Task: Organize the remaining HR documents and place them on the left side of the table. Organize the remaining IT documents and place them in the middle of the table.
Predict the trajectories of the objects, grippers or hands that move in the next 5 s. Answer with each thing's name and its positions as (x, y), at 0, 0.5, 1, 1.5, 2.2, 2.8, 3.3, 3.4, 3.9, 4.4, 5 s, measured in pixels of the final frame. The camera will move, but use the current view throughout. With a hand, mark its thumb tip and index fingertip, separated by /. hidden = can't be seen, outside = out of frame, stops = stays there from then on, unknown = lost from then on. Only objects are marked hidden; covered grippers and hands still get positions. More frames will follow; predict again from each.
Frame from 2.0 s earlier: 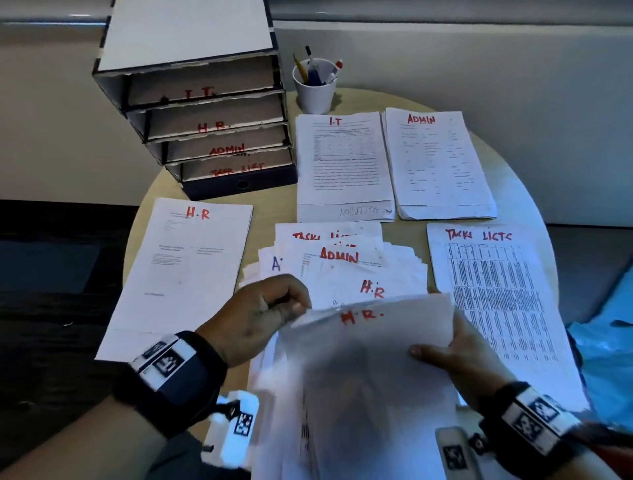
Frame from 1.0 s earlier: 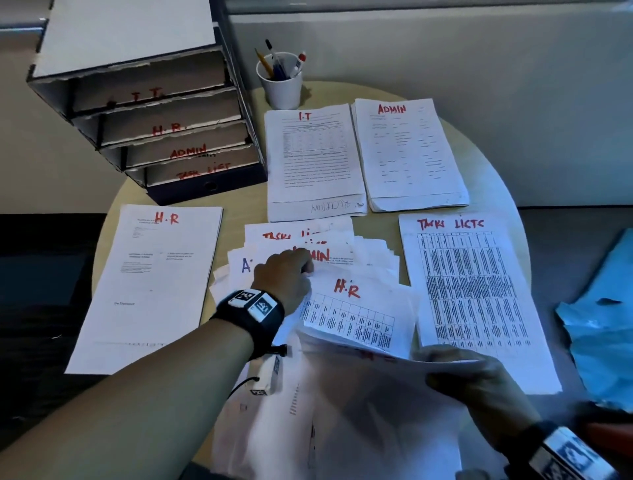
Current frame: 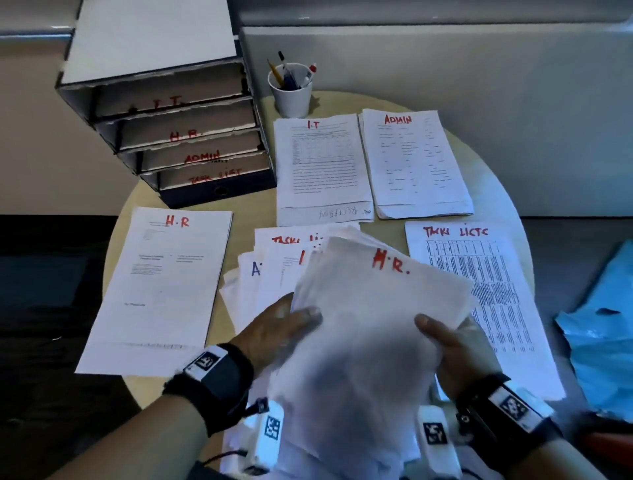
bunch of H.R. sheets: (361, 351) (340, 334) (334, 314) (317, 160) (314, 244) (313, 245) (290, 301) (282, 316) (194, 322) (142, 294) (154, 293)
left hand: (320, 306)/(323, 297) (294, 327)/(297, 316) (312, 259)/(325, 257) (266, 236)/(261, 211) (251, 259)/(248, 225) (248, 274)/(253, 248) (168, 266)/(133, 169) (164, 312)/(183, 251) (105, 351)/(97, 335) (124, 342)/(130, 356) (139, 338)/(138, 356)
right hand: (416, 322)/(420, 304) (383, 322)/(379, 306) (341, 270)/(337, 255) (393, 226)/(400, 215) (354, 268)/(361, 264) (345, 276)/(357, 259) (354, 281)/(346, 290) (333, 283)/(313, 289) (252, 252)/(236, 206) (327, 360)/(326, 323) (325, 366)/(326, 328)

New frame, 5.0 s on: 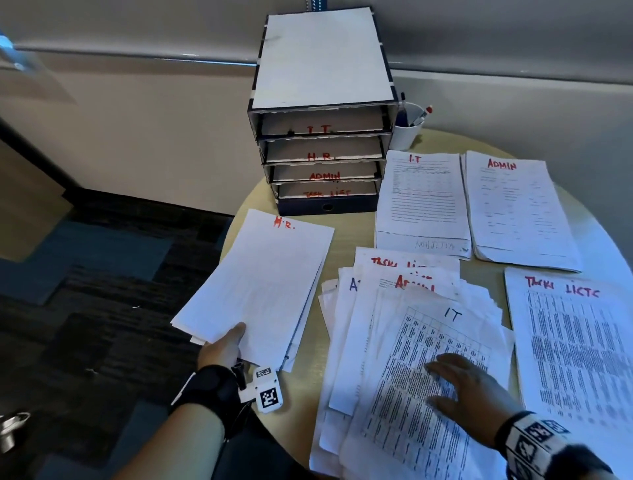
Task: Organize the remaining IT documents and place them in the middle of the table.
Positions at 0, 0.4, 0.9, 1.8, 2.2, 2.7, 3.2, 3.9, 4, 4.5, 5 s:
bunch of IT sheets: (427, 391) (427, 391) (427, 391) (428, 399) (432, 405) (438, 411) (431, 403) (426, 398) (430, 413) (433, 436) (451, 433)
left hand: (248, 324)/(241, 340) (232, 329)/(212, 344) (417, 323)/(398, 296) (415, 305)/(413, 291) (407, 309)/(407, 312) (379, 318)/(387, 305) (382, 300)/(377, 308) (364, 323)/(372, 309) (378, 333)/(389, 325) (395, 320)/(393, 302) (398, 319)/(405, 321)
right hand: (422, 393)/(421, 356) (447, 400)/(446, 372) (472, 399)/(482, 370) (487, 388)/(487, 364) (489, 364)/(511, 338) (497, 344)/(496, 346) (478, 335)/(486, 340) (521, 399)/(523, 383) (502, 394)/(510, 381) (516, 414)/(519, 408) (521, 407)/(528, 369)

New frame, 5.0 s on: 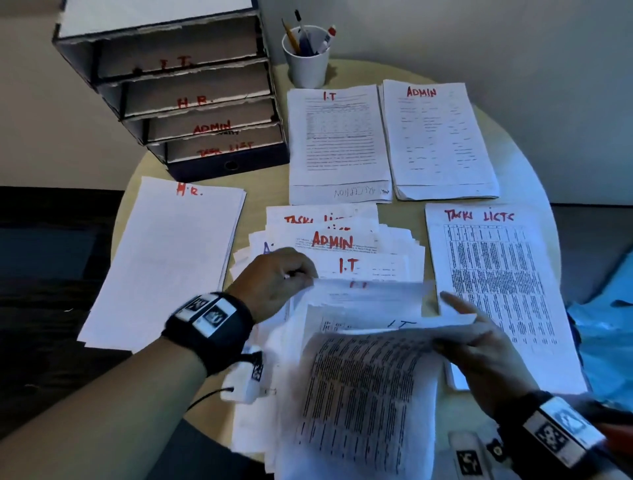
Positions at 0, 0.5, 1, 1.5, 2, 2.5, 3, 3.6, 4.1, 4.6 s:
bunch of IT sheets: (364, 386) (360, 384) (364, 383) (368, 385) (369, 392) (364, 376) (338, 321) (302, 207) (320, 253) (330, 244)
left hand: (307, 280)/(313, 280) (313, 271)/(311, 253) (302, 273)/(311, 266) (316, 295)/(321, 301) (317, 267)/(315, 255) (288, 270)/(299, 268) (287, 289)/(281, 289) (227, 223)/(220, 206) (280, 264)/(257, 226) (297, 275)/(282, 245)
right hand: (433, 344)/(439, 306) (415, 346)/(419, 340) (421, 345)/(429, 311) (411, 347)/(420, 341) (422, 356)/(426, 349) (408, 327)/(410, 319) (402, 258)/(458, 201) (392, 241)/(395, 233) (370, 262)/(387, 235) (364, 275)/(371, 254)

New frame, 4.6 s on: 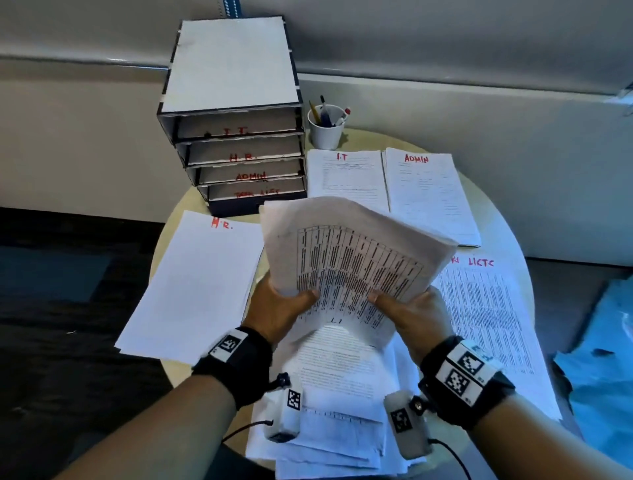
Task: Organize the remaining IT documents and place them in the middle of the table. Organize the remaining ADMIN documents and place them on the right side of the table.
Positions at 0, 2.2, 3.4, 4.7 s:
bunch of IT sheets: (348, 269) (347, 195) stops
bunch of ADMIN sheets: (338, 371) (338, 371) (346, 403) (352, 413)
left hand: (322, 291)/(309, 270) (309, 351)/(313, 327) (287, 285)/(306, 280) (316, 285)/(318, 275)
right hand: (372, 295)/(378, 280) (383, 215)/(392, 208) (389, 340)/(391, 331) (383, 370)/(383, 364)

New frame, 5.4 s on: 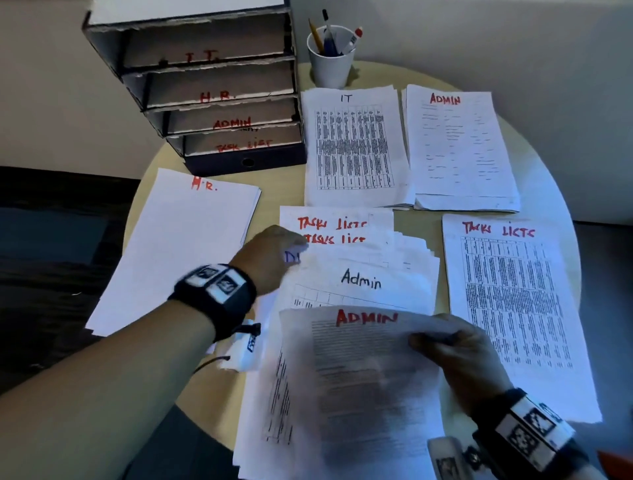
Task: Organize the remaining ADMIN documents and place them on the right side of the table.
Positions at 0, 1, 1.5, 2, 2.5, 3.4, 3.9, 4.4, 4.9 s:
bunch of ADMIN sheets: (361, 391) (354, 398) (359, 407) (373, 413) (374, 424) (365, 403) (343, 372) (375, 197) (348, 291)
left hand: (298, 264)/(304, 248) (274, 248)/(286, 250) (296, 331)/(300, 283) (296, 312)/(296, 283) (299, 331)/(291, 318) (283, 299)/(291, 292) (314, 315)/(315, 291) (287, 212)/(276, 179) (334, 236)/(338, 245)
right hand: (406, 343)/(415, 337) (400, 370)/(405, 354) (406, 378)/(406, 371) (425, 391)/(442, 396) (421, 402)/(431, 402) (408, 344)/(413, 345) (381, 313)/(392, 278) (411, 228)/(414, 201) (389, 251)/(387, 250)

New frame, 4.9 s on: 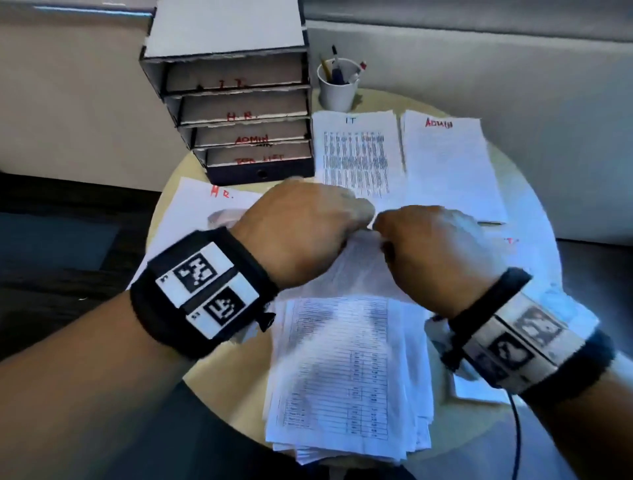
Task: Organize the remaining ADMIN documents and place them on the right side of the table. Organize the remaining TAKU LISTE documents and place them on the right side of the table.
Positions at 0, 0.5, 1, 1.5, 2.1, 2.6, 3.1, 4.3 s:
bunch of ADMIN sheets: (356, 272) (357, 169) (348, 236) (347, 232) (360, 221) (400, 282) (484, 180) (449, 163)
left hand: (345, 227)/(348, 234) (300, 214)/(304, 191) (318, 253)/(305, 226) (305, 252)/(301, 221) (309, 246)/(312, 227) (369, 254)/(368, 245) (329, 331)/(324, 268) (324, 284)/(322, 246)
right hand: (389, 244)/(388, 242) (399, 231)/(406, 234) (388, 252)/(392, 239) (390, 254)/(399, 236) (395, 256)/(403, 243) (435, 279)/(434, 278) (546, 203)/(543, 207) (375, 387)/(365, 341)

